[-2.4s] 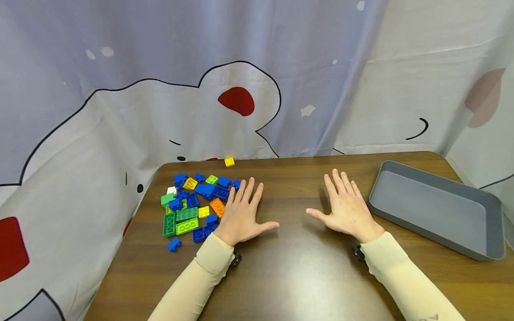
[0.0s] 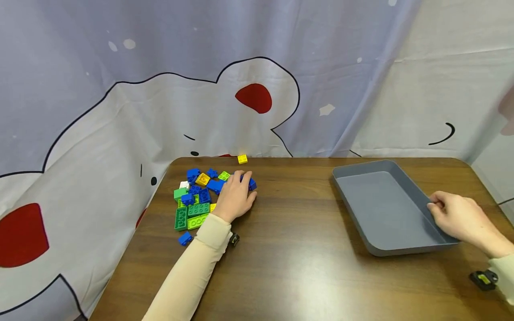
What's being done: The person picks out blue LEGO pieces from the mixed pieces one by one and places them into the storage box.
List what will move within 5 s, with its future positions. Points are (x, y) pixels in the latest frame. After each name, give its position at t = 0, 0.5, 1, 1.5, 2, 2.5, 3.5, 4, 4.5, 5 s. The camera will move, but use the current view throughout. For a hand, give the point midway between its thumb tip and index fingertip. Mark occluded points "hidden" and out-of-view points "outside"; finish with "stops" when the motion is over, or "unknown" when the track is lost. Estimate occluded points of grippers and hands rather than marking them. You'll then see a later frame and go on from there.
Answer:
gray storage tray: (391, 207) (334, 220) (318, 235) stops
blue square brick: (251, 184) (252, 184) (252, 184) (270, 193) (296, 220) (308, 234) stops
glossy blue square brick: (223, 215) (223, 215) (223, 215) (223, 215) (223, 215) (223, 215) hidden hidden (236, 206) (276, 218)
left hand: (252, 181) (251, 181) (250, 181) (270, 192) (296, 217) (306, 230) (244, 200) (226, 208) (235, 207) (273, 218)
right hand: (422, 203) (369, 224) (351, 240) (340, 211) stops

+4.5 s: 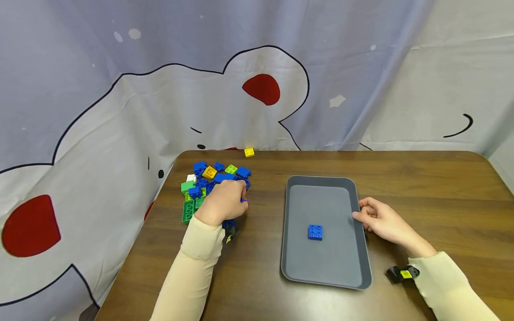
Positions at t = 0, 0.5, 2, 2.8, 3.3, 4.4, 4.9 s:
glossy blue square brick: (243, 201) (283, 212) (318, 259) stops
blue square brick: (230, 221) (230, 221) (230, 221) (230, 223) (230, 224) (274, 232) (300, 248)
left hand: (242, 201) (281, 213) (315, 245) (242, 221) (233, 222) (276, 229) (302, 245)

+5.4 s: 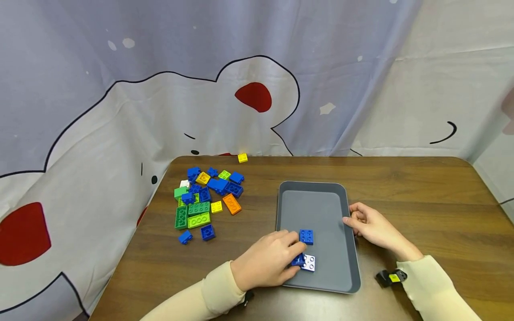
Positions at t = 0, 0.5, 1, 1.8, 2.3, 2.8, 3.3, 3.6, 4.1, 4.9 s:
blue square brick: (208, 233) (208, 233) (208, 233) (208, 233) (212, 232) (237, 228) (275, 231) (294, 239) (300, 251) (300, 251)
left hand: (298, 256) (293, 250) (255, 234) (215, 229) (214, 229) (239, 225) (276, 229) (293, 237) (300, 240) (246, 228)

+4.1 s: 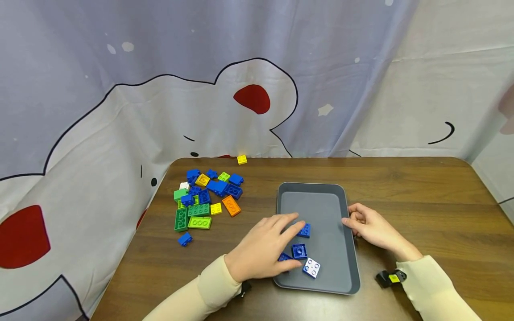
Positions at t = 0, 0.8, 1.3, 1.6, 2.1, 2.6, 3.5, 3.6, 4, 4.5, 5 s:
small narrow blue brick: (185, 239) (185, 239) (187, 239) (188, 239) (190, 240) (213, 234) (275, 234) (280, 237) (285, 249) stops
left hand: (299, 241) (245, 229) (214, 230) (197, 233) (190, 237) (216, 232) (277, 231) (282, 234) (297, 241) (277, 215) (254, 195)

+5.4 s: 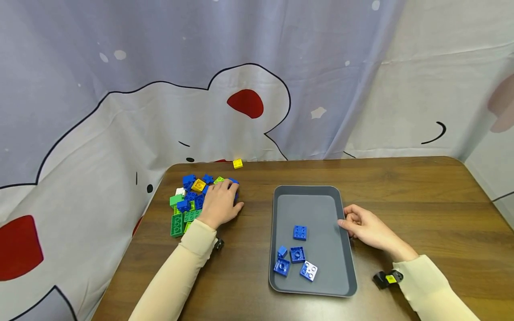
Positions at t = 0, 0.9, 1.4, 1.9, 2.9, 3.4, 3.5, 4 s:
blue six-stud rectangular brick: hidden (236, 198) (258, 207) (283, 226) (334, 251) stops
left hand: (238, 193) (236, 194) (259, 204) (284, 224) (313, 248) (288, 219) (282, 213) (253, 194)

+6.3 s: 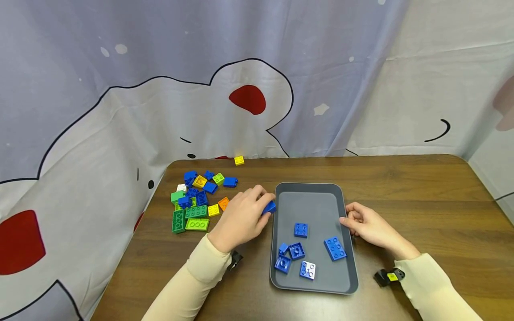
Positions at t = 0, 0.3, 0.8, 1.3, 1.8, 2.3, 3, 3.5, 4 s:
blue square brick: (269, 207) (287, 222) (308, 246) (325, 259) stops
small blue brick: (184, 202) (184, 202) (184, 202) (184, 202) (184, 202) (184, 202) (185, 202) (185, 203) (209, 204)
left hand: (270, 204) (288, 219) (308, 244) (314, 253) (290, 230) (254, 210) (193, 200) (184, 201) (207, 201)

